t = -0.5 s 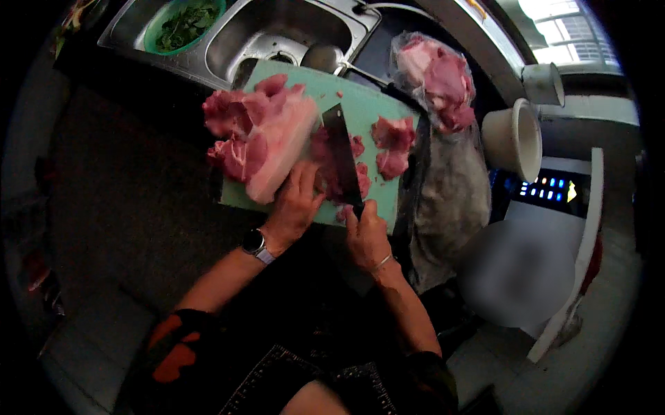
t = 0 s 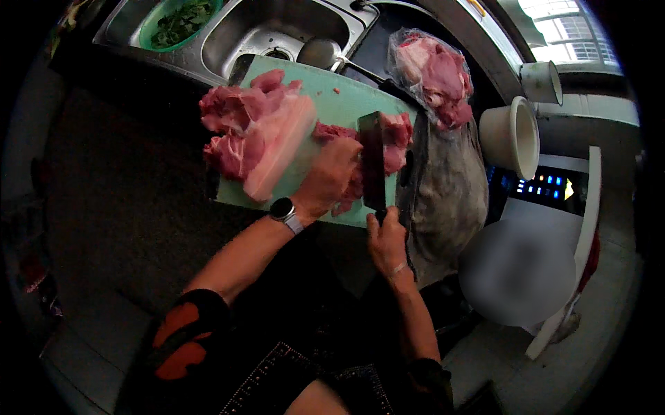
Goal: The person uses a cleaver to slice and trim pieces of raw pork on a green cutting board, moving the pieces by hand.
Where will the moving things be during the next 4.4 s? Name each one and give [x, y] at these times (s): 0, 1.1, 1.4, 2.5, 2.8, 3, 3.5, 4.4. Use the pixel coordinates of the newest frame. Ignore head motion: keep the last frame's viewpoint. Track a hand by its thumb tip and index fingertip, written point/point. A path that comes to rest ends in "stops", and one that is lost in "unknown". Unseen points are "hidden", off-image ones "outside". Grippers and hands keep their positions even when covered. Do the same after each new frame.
cleaver with black handle: [373, 163] [374, 152] [387, 141] [330, 126] [344, 124] [334, 132] [356, 138] [369, 138]
bunch of small lean pork slices: [343, 166] [339, 158] [350, 154] [328, 149] stops
left hand: [351, 167]/[359, 145] [330, 210]/[346, 201] [338, 147]/[347, 136] [263, 162]/[258, 132] [266, 163]/[262, 135] [271, 162]/[266, 135] [274, 165]/[272, 136] [257, 154]/[251, 127]
right hand: [369, 216]/[383, 215] [379, 205]/[391, 204] [371, 201]/[383, 203] [322, 187]/[339, 181] [325, 191]/[343, 186] [330, 191]/[347, 190] [346, 195]/[361, 196] [361, 186]/[363, 192]

